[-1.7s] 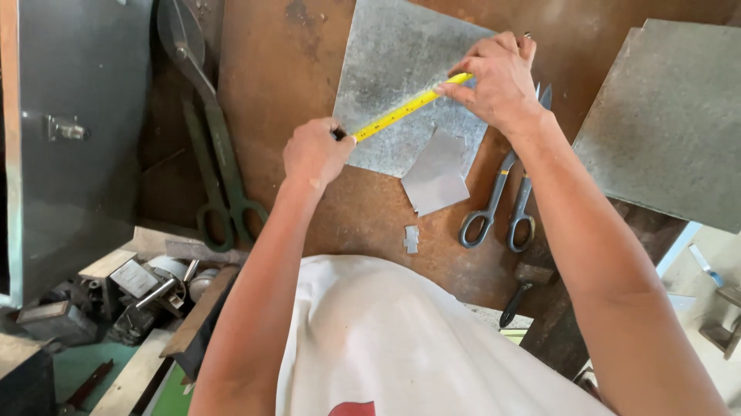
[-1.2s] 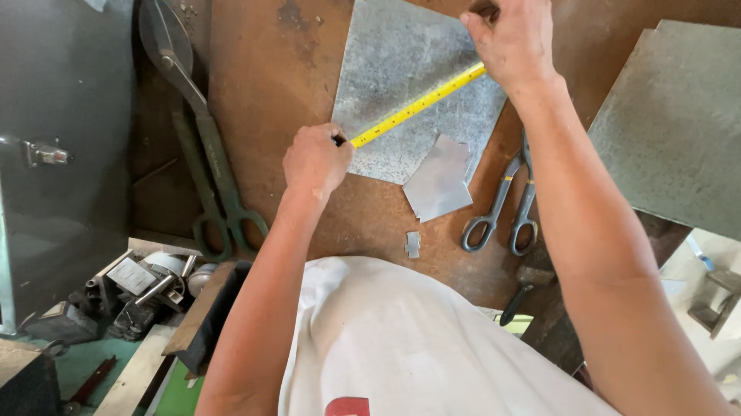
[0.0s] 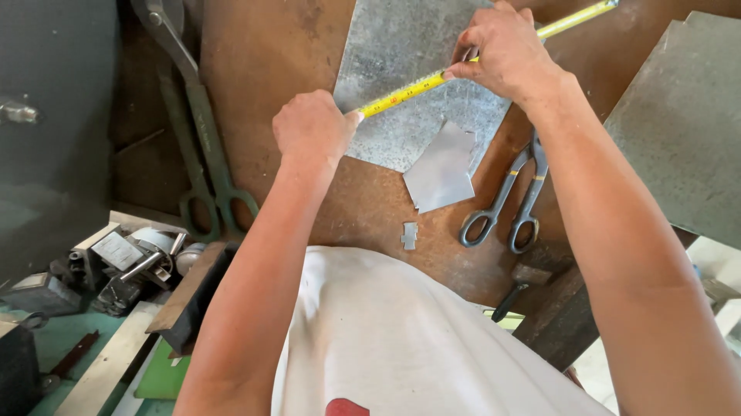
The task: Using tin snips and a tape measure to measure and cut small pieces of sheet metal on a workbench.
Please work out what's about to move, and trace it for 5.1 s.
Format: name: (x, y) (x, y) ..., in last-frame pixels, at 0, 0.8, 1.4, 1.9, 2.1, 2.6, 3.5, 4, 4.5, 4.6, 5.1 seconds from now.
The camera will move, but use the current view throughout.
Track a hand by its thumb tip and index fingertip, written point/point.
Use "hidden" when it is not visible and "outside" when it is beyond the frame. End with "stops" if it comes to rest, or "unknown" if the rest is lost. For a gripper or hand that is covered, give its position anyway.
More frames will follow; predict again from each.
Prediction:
small notched metal tab: (410, 236) (410, 236) (410, 236) (410, 236) (410, 236) (410, 236) (417, 239) (440, 124) (432, 112) stops
left hand: (358, 118)/(327, 119) (380, 119)/(332, 126) (383, 118)/(331, 125) (384, 120)/(332, 128) (384, 119)/(332, 123) (388, 117)/(336, 117) (395, 117)/(343, 119) stops
right hand: (449, 78)/(460, 63) (443, 88)/(461, 65) (443, 88)/(463, 66) (444, 89)/(463, 68) (444, 87)/(463, 68) (441, 159)/(461, 151) (411, 241)/(422, 233) (433, 129)/(441, 131) (424, 115)/(435, 123) stops

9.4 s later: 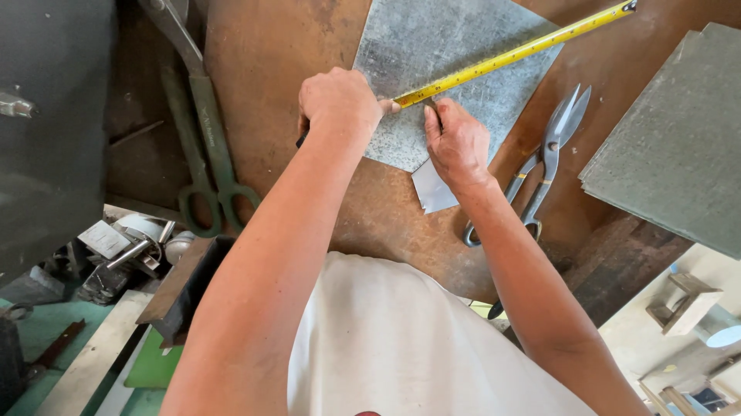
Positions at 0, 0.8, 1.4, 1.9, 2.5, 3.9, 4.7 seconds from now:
tape measure with yellow blade: (330, 119) (318, 166) (260, 115) (260, 135) stops
small notched metal tab: (433, 106) (385, 229) stops
polygonal sheet metal template: (433, 186) (433, 186) (450, 183) (460, 174) (461, 176) (443, 152) (446, 190)
left hand: (400, 111)/(343, 105) (364, 142)/(340, 140) (297, 101)/(252, 71) (423, 178)/(402, 191) (440, 193)/(425, 201) (408, 126)/(421, 141) (406, 180)/(412, 178)
right hand: (427, 110)/(437, 116) (389, 236)/(401, 231) (439, 181)/(488, 172) (463, 166)/(478, 158) (458, 162)/(469, 154) (469, 137)/(452, 146) (470, 175)/(463, 163)

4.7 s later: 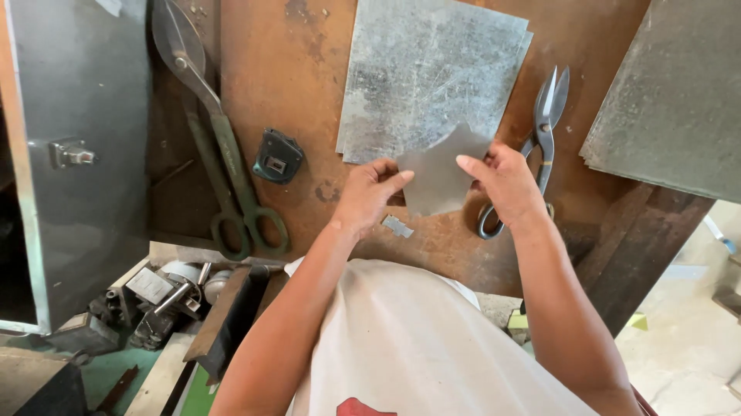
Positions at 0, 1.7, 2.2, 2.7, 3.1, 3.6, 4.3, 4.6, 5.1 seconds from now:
polygonal sheet metal template: (441, 172) (378, 164) (398, 176) stops
small bent sheet metal scrap: hidden hidden (449, 84) (446, 166) (447, 187) (427, 153) (436, 134) (431, 138) (427, 129)
left hand: (407, 174)/(413, 172) (354, 128)/(340, 121) (421, 68)/(436, 92) (431, 156)/(433, 173) (441, 174)/(438, 190) (432, 159)/(414, 162) (427, 143)/(425, 145) (425, 144)/(426, 149) (419, 133)/(423, 138)
right hand: (464, 158)/(457, 150) outside (467, 85)/(466, 77) (465, 173)/(456, 158) (460, 185)/(455, 180) (437, 166)/(448, 171) (451, 153)/(445, 149) (450, 154)/(449, 152) (518, 197)/(533, 194)

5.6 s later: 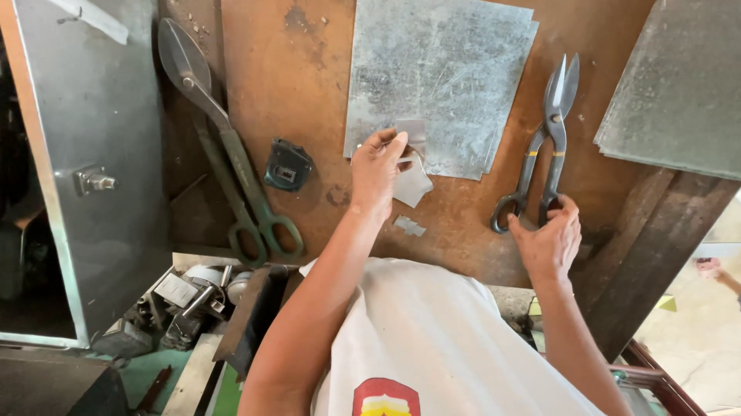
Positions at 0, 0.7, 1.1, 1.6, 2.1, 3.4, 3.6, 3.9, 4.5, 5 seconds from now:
small tin snips with yellow bands: (548, 146) (468, 199) (438, 192) (435, 183) (430, 174) stops
small bent sheet metal scrap: (410, 131) (388, 121) (390, 119) (385, 115) (392, 97) stops
left hand: (401, 135)/(403, 133) (379, 128)/(378, 124) (379, 123)/(383, 116) (386, 126)/(384, 106) (385, 107)/(384, 100) (382, 107)/(387, 111) stops
right hand: (512, 218)/(562, 197) (490, 231)/(470, 231) (452, 234)/(445, 236) (449, 230)/(439, 224) (427, 223)/(433, 201) (437, 221)/(433, 226) (438, 221)/(431, 224) (438, 221)/(431, 224) (438, 223)/(427, 220) (433, 218)/(426, 222)

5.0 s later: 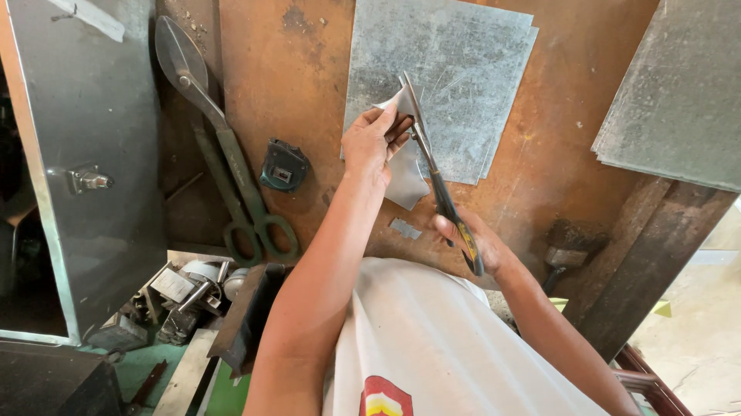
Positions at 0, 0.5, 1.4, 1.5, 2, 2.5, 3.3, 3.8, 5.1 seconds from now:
small bent sheet metal scrap: (398, 102) (398, 102) (389, 97) (391, 100) (391, 90) (382, 82) (401, 84) (400, 94) (405, 98)
left hand: (390, 106)/(390, 110) (389, 108)/(390, 111) (380, 87)/(374, 90) (382, 88)/(374, 90) (380, 98)/(385, 90) (366, 74)/(371, 62) (396, 99)/(393, 94) (401, 109)/(401, 107) (401, 113)/(403, 112)
right hand: (436, 222)/(428, 224) (435, 231)/(432, 217) (448, 234)/(433, 238) (447, 234)/(433, 241) (446, 229)/(436, 236) (448, 227)/(443, 229) (438, 225)/(451, 223) (441, 222)/(445, 232) (431, 221)/(432, 212)

